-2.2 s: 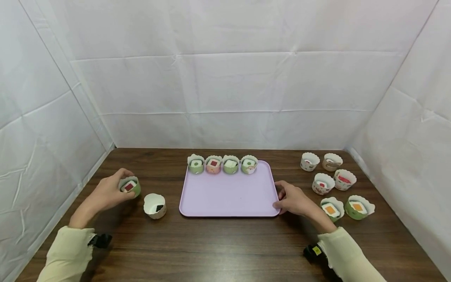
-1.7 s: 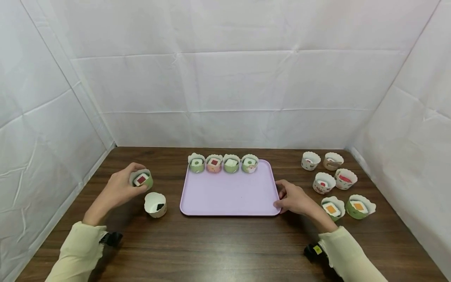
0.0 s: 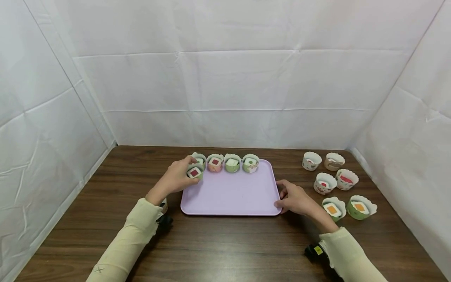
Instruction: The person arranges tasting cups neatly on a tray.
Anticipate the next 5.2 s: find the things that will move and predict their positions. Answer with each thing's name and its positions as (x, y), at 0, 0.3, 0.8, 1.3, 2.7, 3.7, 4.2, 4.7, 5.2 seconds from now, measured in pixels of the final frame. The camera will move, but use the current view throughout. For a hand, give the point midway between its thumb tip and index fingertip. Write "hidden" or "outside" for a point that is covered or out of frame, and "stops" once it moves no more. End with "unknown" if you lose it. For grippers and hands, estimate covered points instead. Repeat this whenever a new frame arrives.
pink paper cup with rice ball: (163, 205) (163, 205) (163, 205) (163, 205) (163, 205) (156, 203) (157, 199) (164, 191) (173, 180)
left hand: (201, 169) (204, 173) (202, 174) (201, 174) (171, 187) (166, 203) (166, 198) (172, 189) (183, 176)

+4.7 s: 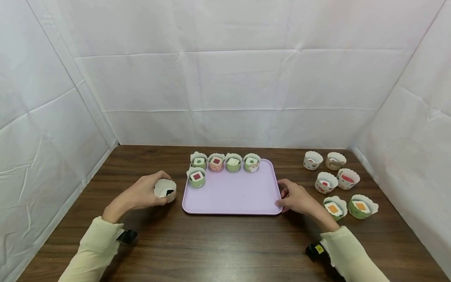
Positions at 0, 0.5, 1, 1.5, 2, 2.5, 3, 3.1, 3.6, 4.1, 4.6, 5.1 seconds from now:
pink paper cup with rice ball: (166, 190) (175, 179) (193, 171) (213, 169) (217, 172) (217, 174) stops
left hand: (174, 188) (184, 175) (201, 167) (219, 166) (222, 168) (223, 169) (222, 169) (222, 169) (219, 169) (202, 171) (191, 180) (192, 186)

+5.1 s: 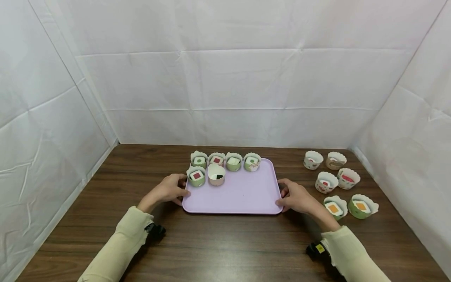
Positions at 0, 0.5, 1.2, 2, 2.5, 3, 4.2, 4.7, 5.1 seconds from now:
green paper cup with orange-centered sushi: (362, 207) (362, 207) (362, 207) (362, 207) (362, 207) (361, 206) (365, 198) (343, 189) (327, 181)
right hand: (276, 191) (276, 191) (294, 173) (356, 186) (353, 198) (354, 202) (357, 193) (336, 185) (321, 177)

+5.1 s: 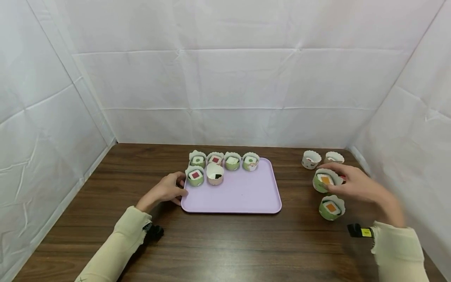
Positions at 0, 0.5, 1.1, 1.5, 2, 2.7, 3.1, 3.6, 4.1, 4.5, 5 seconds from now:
green paper cup with orange-centered sushi: (326, 180) (306, 176) (272, 171) (248, 171) (234, 175) stops
right hand: (319, 177) (303, 171) (270, 169) (246, 168) (235, 171) (234, 171) (234, 171) (238, 172) (255, 176) (291, 179) (324, 189)

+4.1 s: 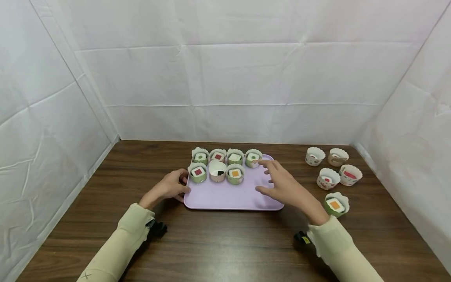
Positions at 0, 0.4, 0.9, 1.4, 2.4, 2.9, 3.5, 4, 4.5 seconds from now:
green paper cup with orange-centered sushi: (336, 205) (336, 205) (336, 205) (336, 205) (336, 206) (337, 205) (329, 201) (316, 192) (297, 177)
right hand: (258, 173) (294, 176) (328, 186) (330, 199) (330, 206) (330, 205) (322, 198) (310, 191) (291, 176)

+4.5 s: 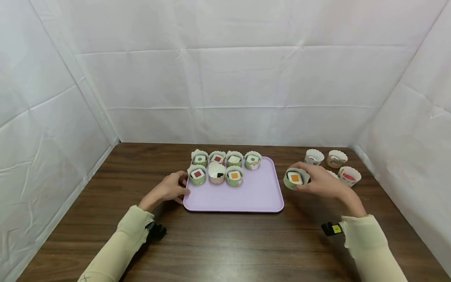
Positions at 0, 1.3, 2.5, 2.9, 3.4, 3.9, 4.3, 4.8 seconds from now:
green paper cup with orange-centered sushi: (296, 179) (255, 177) stops
right hand: (290, 178) (254, 173) (257, 174) (265, 169) (277, 166) (306, 161) (337, 158) (347, 165)

